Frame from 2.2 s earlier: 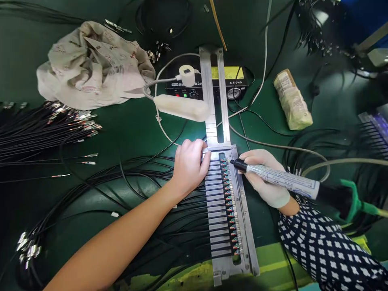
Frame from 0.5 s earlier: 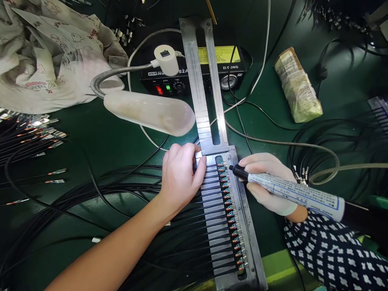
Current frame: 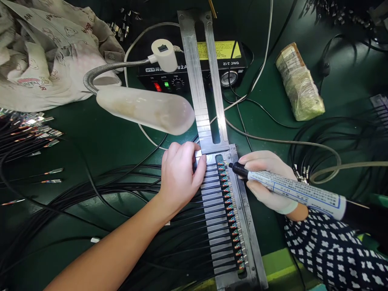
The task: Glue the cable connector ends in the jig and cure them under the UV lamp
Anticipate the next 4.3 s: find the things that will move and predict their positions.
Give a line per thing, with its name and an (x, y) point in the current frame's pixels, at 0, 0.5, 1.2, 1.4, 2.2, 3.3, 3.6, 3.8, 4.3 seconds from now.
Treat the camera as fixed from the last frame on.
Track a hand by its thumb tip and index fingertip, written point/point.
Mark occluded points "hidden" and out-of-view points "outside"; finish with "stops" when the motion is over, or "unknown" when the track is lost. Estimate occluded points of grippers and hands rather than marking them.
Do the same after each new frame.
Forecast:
right hand: (246, 180)/(246, 168) (247, 183)/(248, 172) (246, 180)/(246, 170) (246, 181)/(245, 169) (247, 187)/(247, 175) (248, 189)/(248, 175) (249, 188)/(248, 175) (247, 188)/(248, 173) (247, 185)/(248, 174)

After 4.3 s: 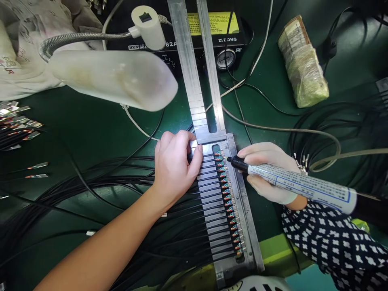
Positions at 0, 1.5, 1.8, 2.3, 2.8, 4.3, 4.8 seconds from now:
pen-shaped glue dispenser with white label: (302, 185) (308, 196) (307, 193) (316, 211) (308, 203) (314, 224) (311, 216)
right hand: (245, 175)/(245, 163) (248, 187)/(249, 173) (247, 186)/(248, 171) (253, 200)/(254, 183) (250, 192)/(249, 179) (251, 212)/(253, 194) (251, 203)/(252, 188)

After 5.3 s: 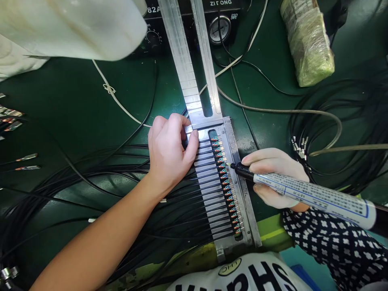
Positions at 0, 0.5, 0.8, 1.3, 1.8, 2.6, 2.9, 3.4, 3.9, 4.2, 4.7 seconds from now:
pen-shaped glue dispenser with white label: (312, 195) (310, 192) (308, 192) (315, 206) (314, 204) (314, 201) (313, 200) (321, 220) (315, 212) stops
right hand: (248, 187)/(250, 171) (248, 187)/(249, 169) (247, 186)/(248, 167) (252, 198)/(252, 180) (251, 197)/(253, 178) (251, 193)/(253, 177) (250, 194)/(252, 177) (254, 207)/(257, 188) (251, 202)/(254, 185) (252, 206)/(254, 187) (253, 201)/(255, 185)

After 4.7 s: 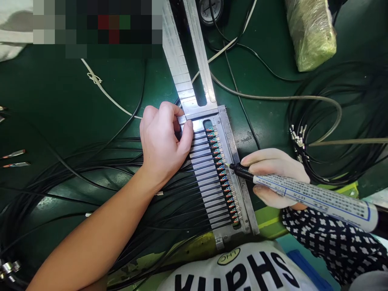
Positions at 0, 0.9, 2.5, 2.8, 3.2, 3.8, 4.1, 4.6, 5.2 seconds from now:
pen-shaped glue dispenser with white label: (312, 197) (313, 205) (313, 204) (313, 203) (315, 209) (317, 219) (320, 219) (316, 215) (321, 230)
right hand: (248, 190)/(250, 174) (250, 198)/(250, 179) stops

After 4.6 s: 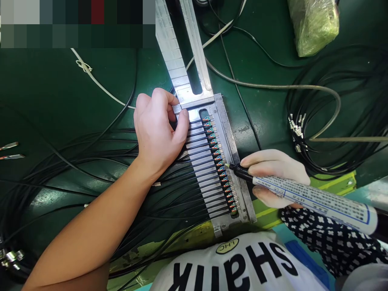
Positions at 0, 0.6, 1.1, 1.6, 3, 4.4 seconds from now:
pen-shaped glue dispenser with white label: (312, 199) (316, 213) (315, 210) (315, 210) (320, 221) (323, 236)
right hand: (247, 193)/(249, 175) (252, 204)/(251, 188) (252, 203)/(252, 185) (252, 202)/(252, 183) (254, 211)/(256, 195) (258, 214)/(259, 204)

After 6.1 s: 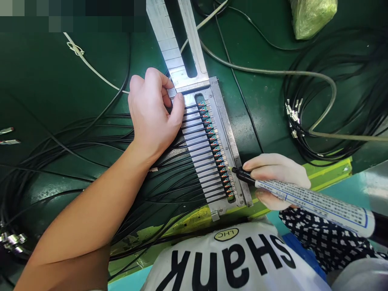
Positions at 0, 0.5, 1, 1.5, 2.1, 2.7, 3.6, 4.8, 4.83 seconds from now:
pen-shaped glue dispenser with white label: (312, 202) (310, 200) (313, 211) (315, 213) (316, 211) (314, 210) (328, 231) (318, 223) (318, 223)
left hand: (187, 100)/(175, 94) (185, 100)/(178, 93) (177, 104)/(175, 94) (176, 105)/(174, 94) (176, 105)/(175, 94) (180, 103)/(176, 95) (180, 104)/(175, 95) (188, 101)/(176, 97) (188, 101)/(176, 97)

